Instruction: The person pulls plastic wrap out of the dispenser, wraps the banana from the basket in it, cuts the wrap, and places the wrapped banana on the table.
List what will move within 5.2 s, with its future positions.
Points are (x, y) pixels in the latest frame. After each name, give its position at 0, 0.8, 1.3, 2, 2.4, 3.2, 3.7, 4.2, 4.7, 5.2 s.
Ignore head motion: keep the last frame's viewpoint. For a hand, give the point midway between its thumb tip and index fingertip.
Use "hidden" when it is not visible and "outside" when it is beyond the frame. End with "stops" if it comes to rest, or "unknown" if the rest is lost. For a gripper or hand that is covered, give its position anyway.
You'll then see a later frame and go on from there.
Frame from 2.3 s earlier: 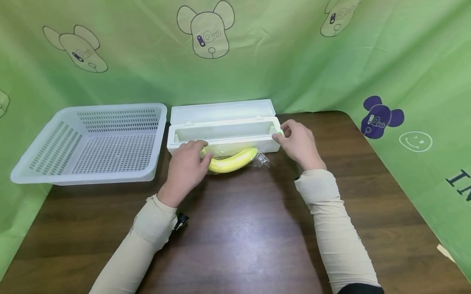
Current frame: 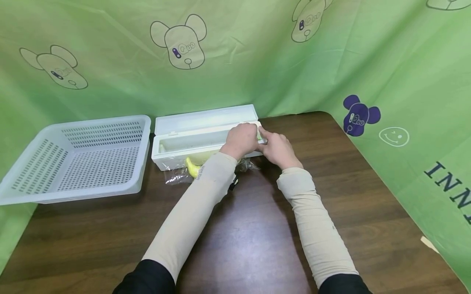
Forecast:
green slide cutter: hidden (253, 141) (246, 141) (241, 141) (237, 142) (234, 142) (225, 143) (217, 144) (211, 145) (199, 148)
left hand: (271, 143) (263, 142) (253, 141) (247, 142) (243, 143) (240, 143) (230, 144) (223, 144) (217, 145) (205, 146)

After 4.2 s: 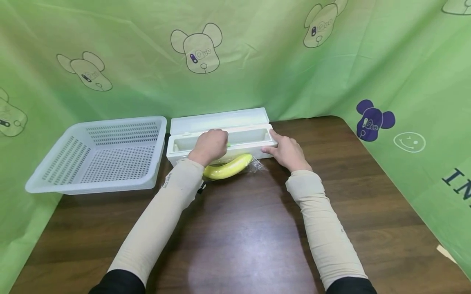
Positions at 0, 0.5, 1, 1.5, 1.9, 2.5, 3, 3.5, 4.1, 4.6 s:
green slide cutter: (228, 145) (223, 146) (211, 148) (202, 150) (195, 150) (189, 150) (181, 151) (176, 150) (172, 151) hidden
left hand: (234, 145) (229, 146) (218, 147) (209, 148) (204, 149) (197, 149) (189, 149) (186, 149) (180, 150) (192, 154)

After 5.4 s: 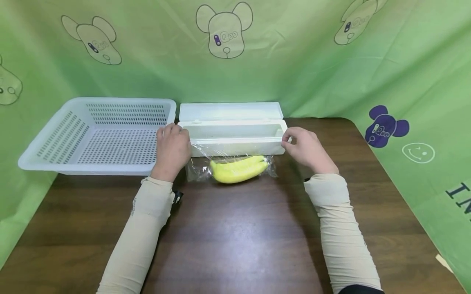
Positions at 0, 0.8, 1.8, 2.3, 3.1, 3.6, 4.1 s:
clear plastic wrap sheet: (233, 160) (244, 165) (244, 167) (244, 167) (246, 171) (247, 174) (247, 176)
left hand: (199, 142) (259, 146) (230, 148) (223, 146) (225, 169) (222, 173) (220, 177)
right hand: (296, 144) (296, 155) (301, 154) (304, 153) (302, 174) (304, 182) (299, 184)

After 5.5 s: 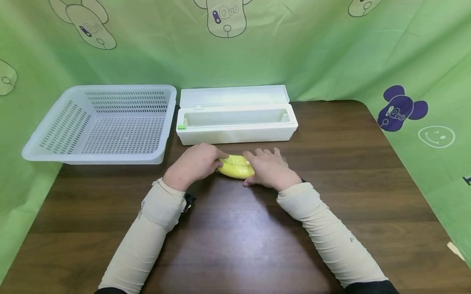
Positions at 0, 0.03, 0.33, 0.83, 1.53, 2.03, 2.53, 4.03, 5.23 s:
yellow banana bunch: (238, 167) (238, 166) (239, 158) (254, 142) (251, 134) (243, 141) (233, 154) (232, 147) (222, 135)
clear plastic wrap sheet: (238, 165) (238, 165) (239, 156) (253, 141) (251, 133) (242, 139) (233, 152) (232, 146) (228, 133)
left hand: (238, 160) (238, 159) (240, 146) (254, 135) (249, 122) (225, 108) (231, 135) (234, 120) (204, 111)
right hand: (257, 171) (257, 170) (259, 165) (266, 149) (264, 142) (258, 147) (250, 157) (252, 148) (258, 111)

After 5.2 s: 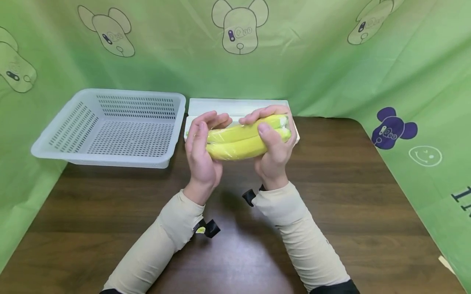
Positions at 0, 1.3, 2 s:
yellow banana bunch: (244, 140) (269, 132) (287, 156)
clear plastic wrap sheet: (244, 140) (269, 131) (287, 155)
left hand: (222, 118) (257, 122) (279, 152)
right hand: (274, 121) (312, 112) (318, 152)

